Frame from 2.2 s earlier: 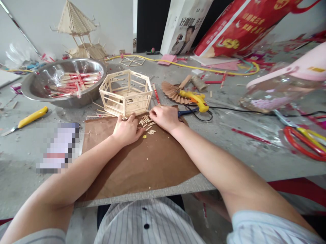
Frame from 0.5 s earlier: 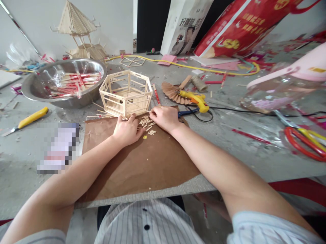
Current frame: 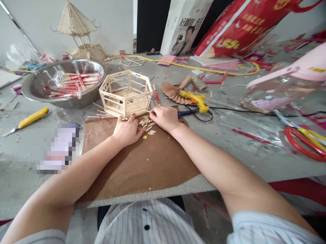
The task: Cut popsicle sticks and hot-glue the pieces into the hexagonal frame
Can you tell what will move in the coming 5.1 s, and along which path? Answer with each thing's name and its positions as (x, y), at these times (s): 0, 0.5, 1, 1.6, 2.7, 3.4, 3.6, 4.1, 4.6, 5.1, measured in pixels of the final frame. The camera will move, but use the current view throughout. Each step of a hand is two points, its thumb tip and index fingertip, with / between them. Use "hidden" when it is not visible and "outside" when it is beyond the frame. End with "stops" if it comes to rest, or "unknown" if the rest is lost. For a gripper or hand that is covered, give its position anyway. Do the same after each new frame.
left hand: (144, 129)/(137, 125) (144, 129)/(138, 125) (144, 129)/(137, 124) (144, 129)/(137, 125) (144, 129)/(137, 125) (144, 129)/(137, 125) (144, 129)/(137, 125) (143, 126)/(140, 122) (126, 112)/(128, 114) (119, 111)/(123, 108)
right hand: (152, 112)/(153, 114) (152, 112)/(153, 114) (152, 112)/(153, 114) (152, 112)/(153, 114) (152, 112)/(153, 114) (152, 112)/(153, 114) (152, 112)/(153, 113) (157, 109)/(156, 106) (156, 113)/(154, 114) (147, 124)/(143, 124)

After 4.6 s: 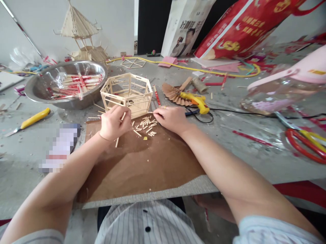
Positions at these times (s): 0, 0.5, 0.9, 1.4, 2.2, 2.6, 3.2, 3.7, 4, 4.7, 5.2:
left hand: (127, 113)/(129, 115) (120, 112)/(124, 109) (124, 117)/(130, 109) (127, 119)/(131, 111) (124, 117)/(128, 111) (126, 118)/(130, 114) (128, 120)/(132, 116) (128, 121)/(131, 118) (128, 121)/(132, 118) (125, 117)/(131, 113) (126, 118)/(130, 114)
right hand: (156, 114)/(154, 115) (147, 125)/(144, 125) (147, 126)/(143, 125) (145, 128)/(141, 127) (138, 132)/(133, 127) (141, 131)/(141, 131) (157, 127)/(156, 127) (155, 130)/(153, 132) (154, 131)/(153, 133) (151, 135)/(150, 137) (147, 124)/(145, 125)

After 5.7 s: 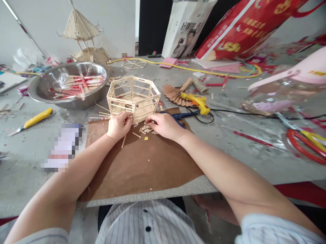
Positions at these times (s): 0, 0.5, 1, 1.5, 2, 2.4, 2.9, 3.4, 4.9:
long thin wooden stick: (125, 135) (125, 135) (125, 135) (125, 135) (125, 136) (125, 136) (124, 141) hidden (120, 128)
short cut wooden stick piece: hidden hidden hidden hidden hidden (151, 123) (147, 118) hidden hidden
left hand: (128, 119)/(133, 116) (128, 119)/(132, 116) (129, 119)/(132, 116) (130, 119)/(134, 116) (130, 119)/(134, 116) (130, 119)/(134, 116) (141, 120)/(141, 116) (143, 130)/(144, 132) (136, 133)/(138, 129)
right hand: (149, 124)/(145, 123) (150, 126)/(148, 127) (148, 124)/(145, 123) (150, 125)/(148, 127) (153, 126)/(151, 127) (155, 125)/(152, 126) (152, 121)/(151, 121) (159, 122)/(155, 123) unknown

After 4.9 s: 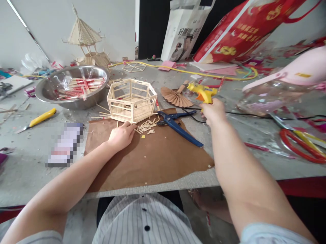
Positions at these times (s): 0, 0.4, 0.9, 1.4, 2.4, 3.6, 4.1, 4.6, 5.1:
yellow hot glue gun: hidden (206, 83) (203, 86) (197, 90) (192, 94) (166, 115) (163, 118) stops
left hand: (134, 131)/(136, 128) (136, 132)/(137, 131) (140, 134)/(141, 132) (139, 135)/(141, 135) (139, 132)/(142, 132) (134, 122)/(134, 127) stops

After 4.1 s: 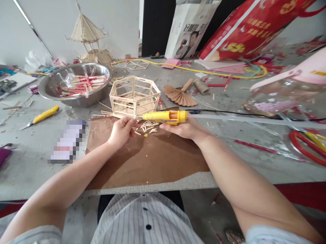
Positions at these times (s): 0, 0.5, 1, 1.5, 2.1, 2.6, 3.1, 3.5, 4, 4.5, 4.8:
yellow hot glue gun: (166, 117) (164, 117) (164, 117) (165, 115) (209, 91) (195, 99) (192, 101) stops
short cut wooden stick piece: (137, 118) (137, 118) (137, 118) (137, 118) (140, 122) (143, 126) (143, 130) (143, 131) (143, 131) (143, 131) (141, 127)
left hand: (136, 119)/(136, 124) (137, 119)/(136, 124) (137, 119)/(136, 124) (138, 119)/(136, 124) (139, 123)/(139, 129) (142, 132)/(143, 137) (142, 134)/(143, 139) (142, 135)/(142, 139) (142, 135)/(143, 139) (142, 135)/(143, 139) (140, 131)/(141, 136)
right hand: (160, 127)/(158, 123) (158, 127)/(158, 124) (158, 127)/(157, 124) (159, 126)/(158, 122) (198, 100)/(198, 97) (192, 99)/(196, 106) unknown

